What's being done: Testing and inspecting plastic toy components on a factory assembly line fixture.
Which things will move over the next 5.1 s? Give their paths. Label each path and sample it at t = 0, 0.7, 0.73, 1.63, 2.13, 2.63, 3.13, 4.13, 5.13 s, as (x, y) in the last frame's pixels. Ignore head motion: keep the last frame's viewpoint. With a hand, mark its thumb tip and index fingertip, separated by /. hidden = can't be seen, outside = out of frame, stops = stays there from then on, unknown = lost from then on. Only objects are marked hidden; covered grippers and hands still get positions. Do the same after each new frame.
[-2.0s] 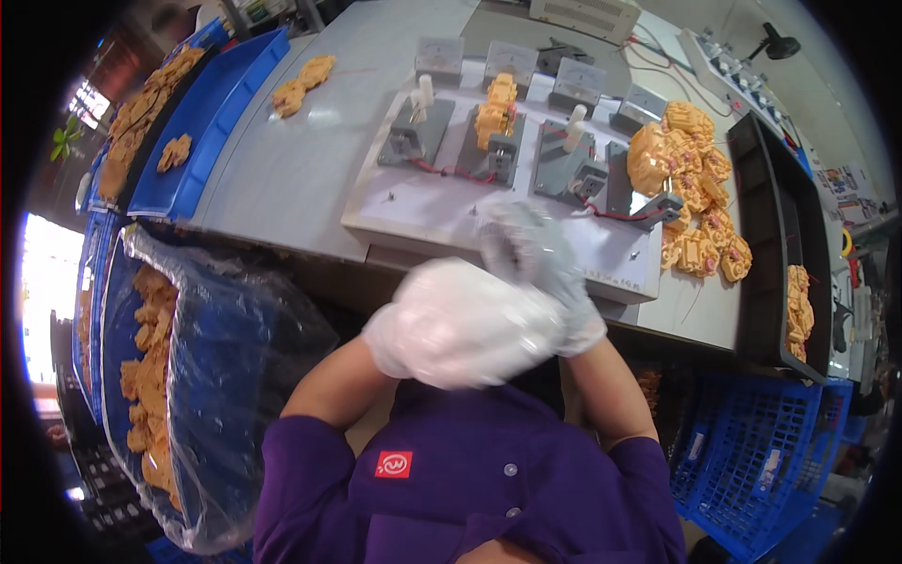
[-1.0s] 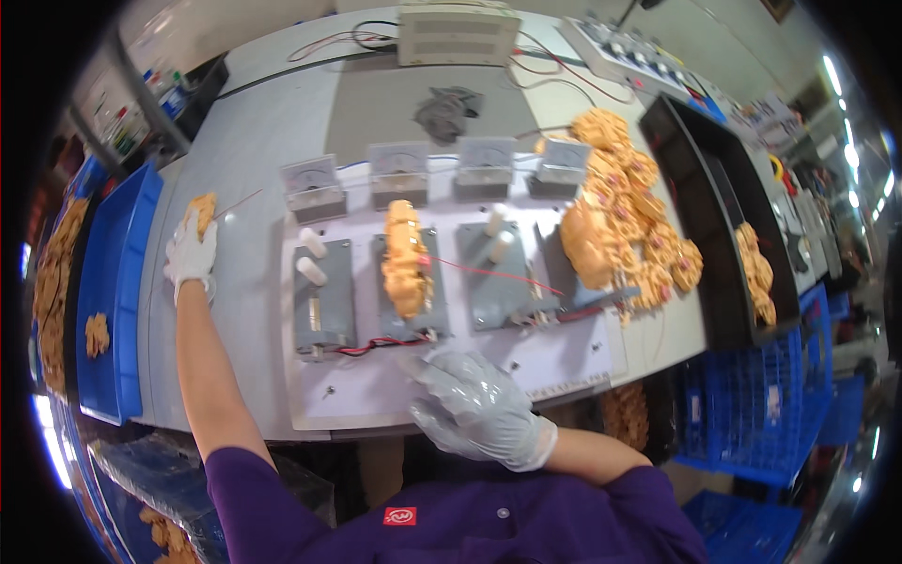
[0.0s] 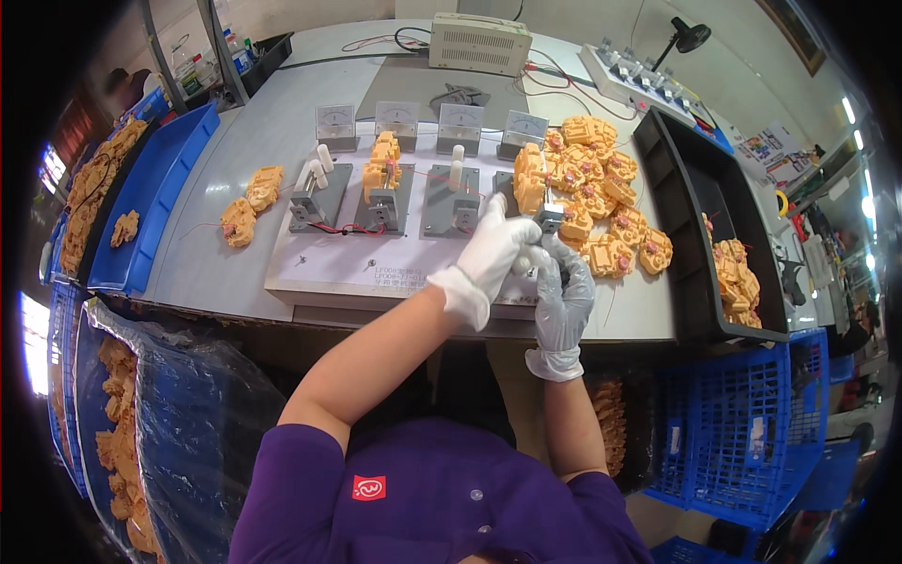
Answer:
orange plastic gearbox with red wire: (238, 223) (238, 223) (238, 223) (238, 223) (238, 223) (238, 223) (248, 228) (235, 252) (339, 309)
left hand: (536, 231)/(508, 201) (558, 242)/(553, 147) (558, 241)/(550, 147) (555, 241)/(539, 170) (551, 245)/(546, 159) (415, 259)/(428, 218) (260, 244)/(248, 232) (236, 257)/(228, 254) (337, 310)/(282, 268)
right hand: (546, 261)/(550, 245) (537, 263)/(543, 245) (536, 263)/(543, 246) (539, 264)/(544, 254) (541, 264)/(547, 254) (608, 275)/(627, 245) (563, 309)/(572, 278) (390, 271)/(378, 243) (374, 311)/(363, 286)

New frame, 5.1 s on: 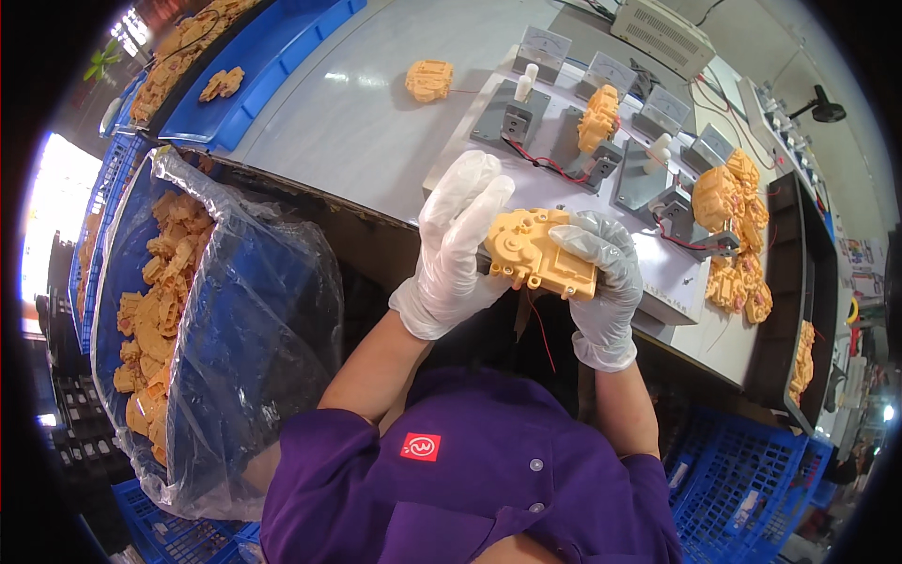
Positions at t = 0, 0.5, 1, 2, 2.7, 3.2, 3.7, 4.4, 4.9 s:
orange plastic gearbox with red wire: (540, 252) (468, 183) (581, 231) (524, 174) (616, 101) (598, 119) stops
orange plastic gearbox with red wire: (428, 80) (428, 80) (428, 80) (428, 80) (428, 80) (428, 80) (450, 74) (462, 89) (597, 237)
orange plastic gearbox with red wire: (599, 118) (599, 118) (599, 118) (805, 326) hidden hidden hidden hidden hidden
left hand: (518, 248)/(522, 187) (489, 203)/(476, 134) (578, 249)/(589, 211) (528, 176)/(526, 123) (622, 125)/(625, 95) (553, 160)/(552, 118) (459, 81)/(456, 56) (384, 82)/(440, 77) (607, 261)/(621, 198)
right hand: (561, 266)/(570, 238) (580, 230)/(602, 202) (621, 164)/(626, 139) (823, 311)/(840, 312) (568, 205)/(587, 163) (564, 210)/(576, 185) (680, 279)/(689, 269) (679, 289)/(692, 256) (720, 304)/(746, 287)

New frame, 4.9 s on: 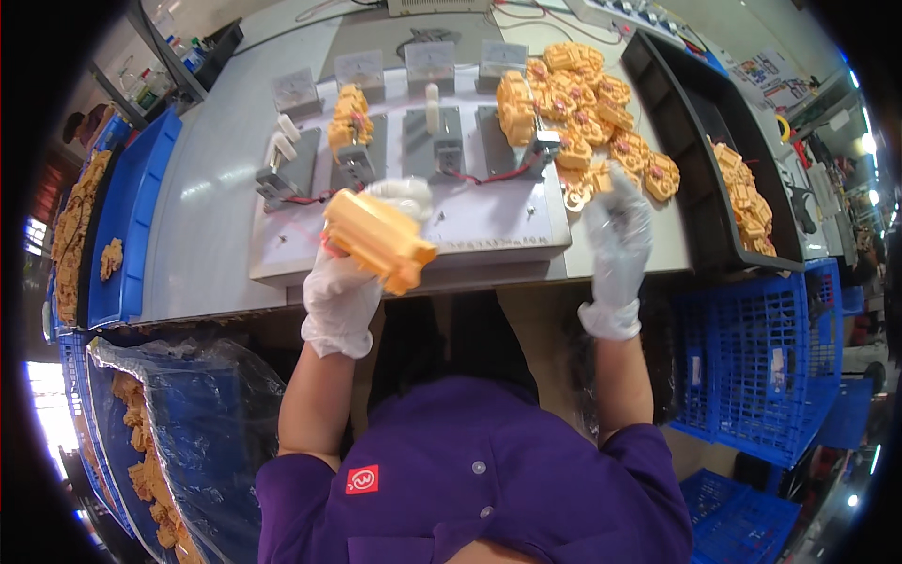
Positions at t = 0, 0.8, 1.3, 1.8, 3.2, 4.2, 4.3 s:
orange plastic gearbox with red wire: (378, 240) (582, 234) (583, 235) (559, 244) (521, 110) stops
orange plastic gearbox with red wire: (516, 107) (516, 107) (516, 107) (594, 37) hidden hidden hidden
left hand: (372, 265)/(389, 186) (572, 245)/(575, 207) (569, 254)/(570, 216) (548, 254)/(559, 220) (533, 125)/(519, 70) (388, 307)/(388, 300) (387, 318)/(389, 308)
right hand: (586, 211)/(608, 175) (570, 216)/(560, 191) (581, 178)/(572, 163) (597, 42)/(591, 20) (502, 216)/(541, 155) (435, 247)/(426, 207) (389, 241)/(377, 205)

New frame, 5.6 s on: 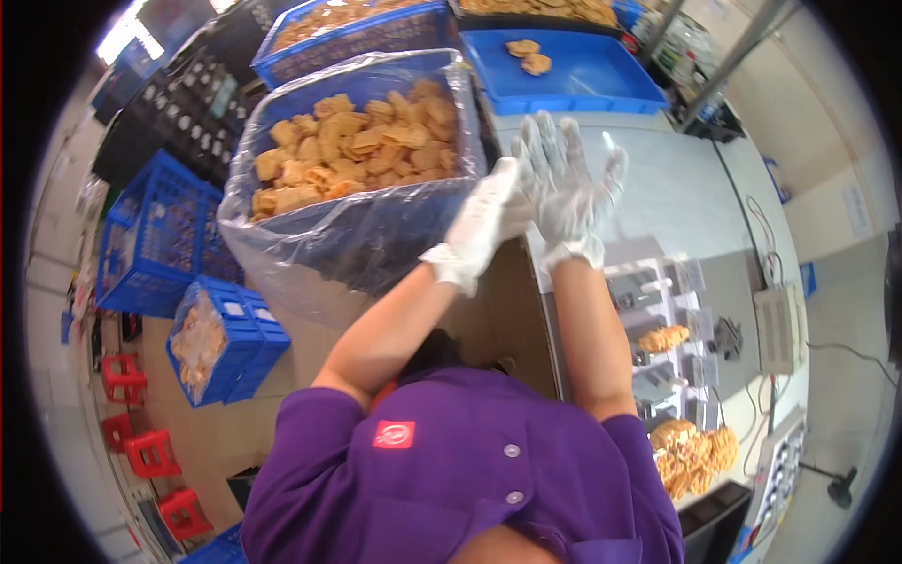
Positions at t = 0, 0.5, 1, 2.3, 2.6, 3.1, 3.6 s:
bunch of orange plastic gearboxes: hidden hidden hidden (321, 188) (338, 182) (315, 166) (417, 67)
left hand: (517, 167)/(544, 184) (507, 202)/(509, 224) (364, 123)/(431, 81) (305, 216)/(295, 163) (326, 215)/(329, 153) (311, 189)/(329, 171) (399, 91)/(421, 64)
right hand: (628, 158)/(574, 126) (563, 92)/(513, 72) (527, 116)/(484, 96) (361, 203)/(342, 160) (353, 203)/(351, 162) (334, 189)/(329, 156) (421, 110)/(427, 49)

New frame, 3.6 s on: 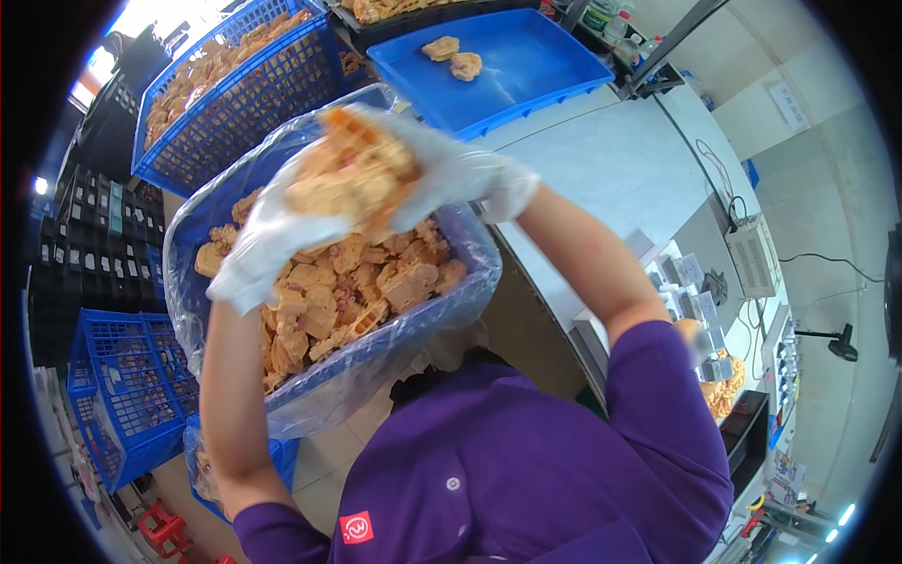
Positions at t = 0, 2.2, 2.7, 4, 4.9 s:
bunch of orange plastic gearboxes: (352, 172) (608, 200) (608, 200) (608, 200) hidden
bunch of orange plastic gearboxes: hidden (296, 314) (308, 287) (278, 199) (611, 183)
left hand: (346, 224)/(340, 149) (307, 353)/(255, 294) (319, 347)/(279, 282) (263, 245)/(257, 167) (591, 199)/(592, 175)
right hand: (389, 239)/(342, 124) (314, 340)/(288, 277) (320, 328)/(305, 292) (295, 232)/(281, 167) (616, 207)/(623, 162)

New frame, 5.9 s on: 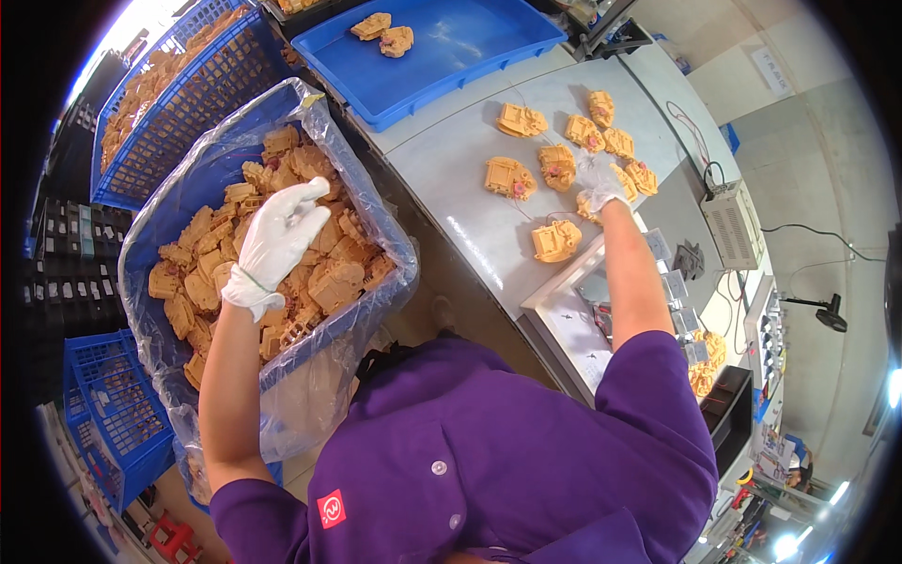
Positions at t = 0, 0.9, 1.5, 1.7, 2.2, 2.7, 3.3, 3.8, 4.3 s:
handful of orange plastic gearboxes: hidden (265, 223) (264, 229) (289, 235) (317, 111) (586, 168) (499, 172) stops
handful of orange plastic gearboxes: hidden (293, 161) (301, 170) (295, 178) (429, 43) (604, 202) hidden hidden hidden
left hand: (327, 207)/(328, 181) (308, 262)/(289, 204) (291, 254)/(289, 220) (274, 254)/(272, 216) (327, 137)/(322, 64) (559, 175)/(574, 150) (315, 169)/(301, 130) (280, 268)/(238, 237) (302, 256)/(273, 222)
right hand: (593, 153)/(594, 157) (324, 198)/(281, 153) (330, 193)/(312, 177) (313, 186)/(305, 179) (423, 89)/(438, 63) (591, 185)/(599, 160) (396, 146)/(368, 103) (313, 234)/(293, 173) (315, 228)/(282, 188)

